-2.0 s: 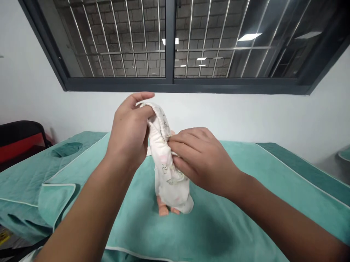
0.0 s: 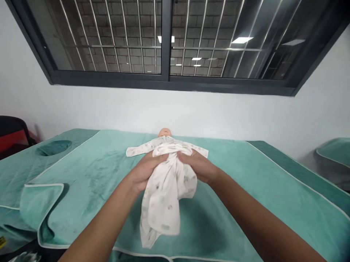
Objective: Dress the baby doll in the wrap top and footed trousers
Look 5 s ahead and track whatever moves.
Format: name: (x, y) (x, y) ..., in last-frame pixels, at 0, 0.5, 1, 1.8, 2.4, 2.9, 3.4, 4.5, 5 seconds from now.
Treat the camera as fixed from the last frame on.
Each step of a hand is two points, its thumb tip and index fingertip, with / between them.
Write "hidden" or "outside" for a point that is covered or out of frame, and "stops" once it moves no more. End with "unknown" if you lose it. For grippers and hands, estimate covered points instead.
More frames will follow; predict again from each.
white patterned baby trousers: (167, 188) (164, 189) (155, 222) (166, 195) (163, 183) (161, 184) (162, 186) (164, 186) (166, 188)
left hand: (174, 156)/(178, 151) (162, 159)/(171, 159) (165, 196)/(168, 198) (165, 175)/(170, 172) (161, 159)/(163, 160) (168, 154)/(166, 159) (164, 166)/(164, 166) (157, 167)/(160, 166) (159, 176)/(161, 172)
right hand: (177, 155)/(166, 150) (177, 170)/(164, 163) (169, 209)/(164, 202) (180, 181)/(177, 175) (184, 173)/(181, 171) unknown

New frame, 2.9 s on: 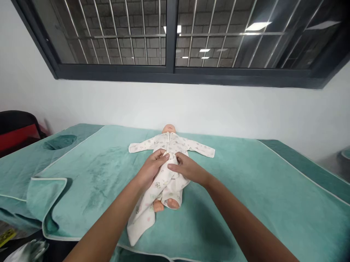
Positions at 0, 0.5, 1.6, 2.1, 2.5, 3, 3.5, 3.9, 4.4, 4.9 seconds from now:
white patterned baby trousers: (161, 186) (163, 188) (166, 187) (167, 189) (165, 195) (160, 208) (161, 209) (160, 205) (158, 195) (159, 193)
baby doll: (170, 148) (170, 148) (170, 148) (170, 148) (170, 148) (164, 161) (165, 162) (166, 162) (167, 159) (167, 159)
left hand: (170, 154)/(168, 158) (165, 166)/(166, 166) (158, 167)/(162, 165) (160, 177)/(163, 172) (155, 177)/(155, 171) (151, 205)/(149, 198) (151, 206)/(151, 198) (147, 198)/(148, 191) (144, 183)/(144, 178) (145, 181)/(147, 173)

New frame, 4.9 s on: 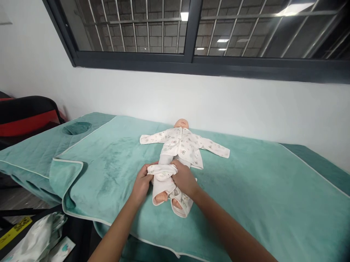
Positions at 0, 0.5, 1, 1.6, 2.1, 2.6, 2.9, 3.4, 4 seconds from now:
white patterned baby trousers: (170, 188) (171, 186) (173, 185) (173, 185) (173, 185) (174, 185) (176, 180) (180, 178) (178, 173)
white patterned wrap top: (182, 146) (182, 146) (181, 143) (187, 144) (194, 141) stops
left hand: (156, 174)/(158, 167) (155, 170)/(158, 162) (154, 160)/(153, 157) (156, 143)/(156, 146) (163, 160)/(163, 160) (164, 163)/(161, 163) (167, 155)/(167, 154) (183, 158)/(179, 156) (172, 141)/(168, 142)
right hand: (173, 171)/(170, 171) (173, 173)/(172, 169) (185, 160)/(185, 158) (216, 150)/(215, 153) (190, 171)/(190, 174) (191, 164)/(192, 166) (193, 151)/(191, 151) (191, 149)/(192, 149) (191, 146)/(192, 151)

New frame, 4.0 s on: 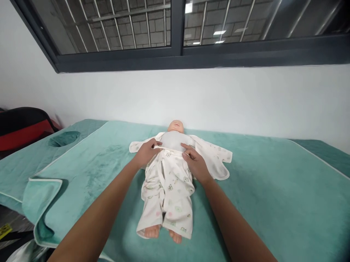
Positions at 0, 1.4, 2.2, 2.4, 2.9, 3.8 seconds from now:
left hand: (161, 149)/(157, 150) (157, 160)/(158, 157) (155, 153)/(158, 153) (155, 153)/(157, 153) (156, 148)/(157, 151) (160, 150)/(159, 153)
right hand: (184, 154)/(185, 159) (191, 158)/(195, 161) (191, 157)/(194, 155) (191, 157)/(192, 155) (190, 151)/(190, 154) (186, 154)/(186, 156)

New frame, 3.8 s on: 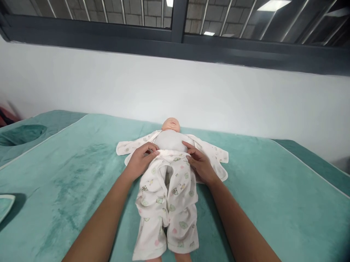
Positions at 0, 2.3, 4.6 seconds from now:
white patterned baby trousers: (167, 200) (171, 187) (170, 183)
right hand: (187, 156)/(187, 158) (187, 151)/(182, 153) (183, 162)/(178, 154)

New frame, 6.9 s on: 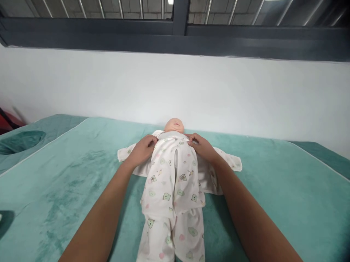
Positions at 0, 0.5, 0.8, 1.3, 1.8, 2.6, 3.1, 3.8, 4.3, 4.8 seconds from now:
white patterned baby trousers: (173, 195) (173, 193) (172, 193) (170, 199) (169, 198) (173, 205) (176, 215) (176, 210) (178, 204) (180, 204)
left hand: (158, 145)/(158, 147) (156, 137)/(155, 139) (159, 138)/(158, 138) (145, 159)/(149, 154) outside/(146, 245) outside outside (150, 191)/(155, 180) (165, 181)/(167, 169) (161, 179)/(164, 169)
right hand: (188, 142)/(191, 144) (188, 136)/(191, 139) (184, 136)/(185, 140) (185, 178)/(181, 170) (163, 257)/outside outside/(192, 260) outside (205, 201)/(194, 191) (189, 189)/(183, 187) unknown

